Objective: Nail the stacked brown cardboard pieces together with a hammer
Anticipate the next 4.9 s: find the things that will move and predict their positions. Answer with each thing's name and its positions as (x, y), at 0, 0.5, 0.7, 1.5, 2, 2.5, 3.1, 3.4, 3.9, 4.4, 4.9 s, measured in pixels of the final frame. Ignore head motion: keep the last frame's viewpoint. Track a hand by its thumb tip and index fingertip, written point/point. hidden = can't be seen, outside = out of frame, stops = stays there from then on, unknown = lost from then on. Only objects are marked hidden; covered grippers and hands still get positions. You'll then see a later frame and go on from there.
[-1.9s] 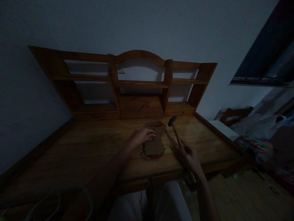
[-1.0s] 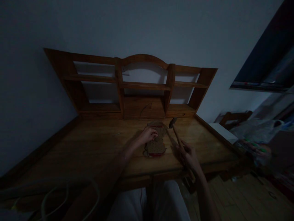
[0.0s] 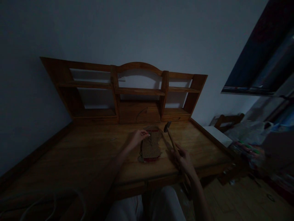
small metal nail: hidden hidden hidden hidden hidden hidden hidden (147, 138) (146, 130) (130, 134) (112, 138)
left hand: (150, 135)/(149, 135) (151, 136)/(151, 136) (151, 137)/(154, 136) (150, 137)/(154, 134) (148, 133)/(150, 131) (147, 134)/(153, 131) unknown

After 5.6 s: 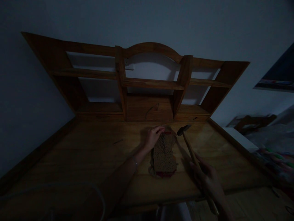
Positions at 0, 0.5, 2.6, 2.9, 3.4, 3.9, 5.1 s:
wooden-handled hammer: (193, 158) (194, 159) (195, 163) (195, 164) (195, 161) (195, 161) (198, 191)
small metal nail: hidden hidden (120, 142) (140, 142) (168, 158) (168, 158) (166, 159)
left hand: (164, 131)/(165, 129) (164, 131)/(166, 130) (118, 140)/(119, 140) (139, 136)/(140, 134) (165, 153)/(162, 149) (167, 155)/(166, 152) (166, 156)/(166, 153)
right hand: (193, 163)/(194, 154) (193, 163)/(194, 154) (195, 165)/(193, 153) (195, 164)/(192, 153) (195, 164)/(192, 153) (194, 164)/(192, 154) outside/(200, 191)

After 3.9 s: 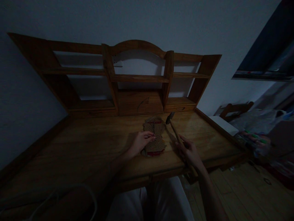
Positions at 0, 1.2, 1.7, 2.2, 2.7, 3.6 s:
wooden-handled hammer: (179, 141) (176, 157) (172, 158) stops
right hand: (178, 142)/(178, 136) (179, 172)/(179, 158) (174, 171)/(173, 155) stops

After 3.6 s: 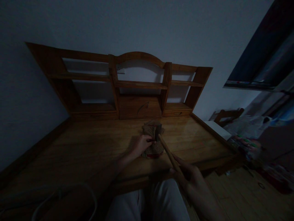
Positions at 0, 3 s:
wooden-handled hammer: (170, 157) (191, 153)
small metal nail: (155, 142) (145, 154)
left hand: (155, 142)/(156, 141) (144, 156)/(144, 155)
right hand: (174, 167)/(171, 155) (200, 172)/(196, 155)

